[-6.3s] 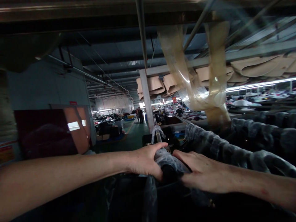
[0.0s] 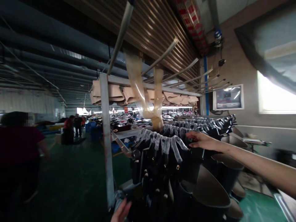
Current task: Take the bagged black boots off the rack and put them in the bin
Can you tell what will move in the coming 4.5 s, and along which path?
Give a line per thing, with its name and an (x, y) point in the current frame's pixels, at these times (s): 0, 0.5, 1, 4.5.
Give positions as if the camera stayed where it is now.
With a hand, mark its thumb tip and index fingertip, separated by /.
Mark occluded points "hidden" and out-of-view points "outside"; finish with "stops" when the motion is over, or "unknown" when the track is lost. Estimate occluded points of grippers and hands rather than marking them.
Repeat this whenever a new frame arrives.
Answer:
bunch of black bags with plastic-wrapped handles: (166, 166) (164, 157) (162, 153) hidden
right hand: (190, 145)/(185, 136) (169, 141)/(162, 133) (164, 139)/(160, 136) (162, 135)/(160, 129)

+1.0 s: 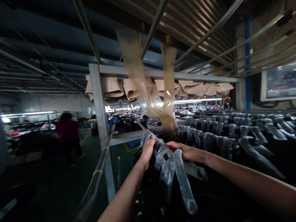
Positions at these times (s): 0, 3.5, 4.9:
bunch of black bags with plastic-wrapped handles: (146, 154) (146, 154) (151, 159)
right hand: (173, 159)/(165, 150) (171, 148)/(168, 137) (155, 140)/(149, 134)

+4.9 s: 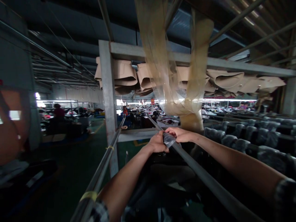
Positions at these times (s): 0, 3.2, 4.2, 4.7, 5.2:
bunch of black bags with plastic-wrapped handles: (238, 154) (238, 154) (281, 182) stops
left hand: (170, 152)/(165, 132) outside (252, 146)/(218, 129) (240, 149)/(212, 129) (233, 146)/(212, 127)
right hand: (174, 144)/(165, 135) outside unknown

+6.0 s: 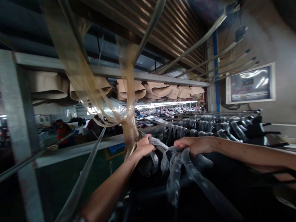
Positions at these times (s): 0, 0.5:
bunch of black bags with plastic-wrapped handles: (173, 179) (185, 193)
left hand: (155, 151)/(152, 137) (164, 159)/(165, 143)
right hand: (188, 165)/(179, 156) (201, 171)/(186, 157)

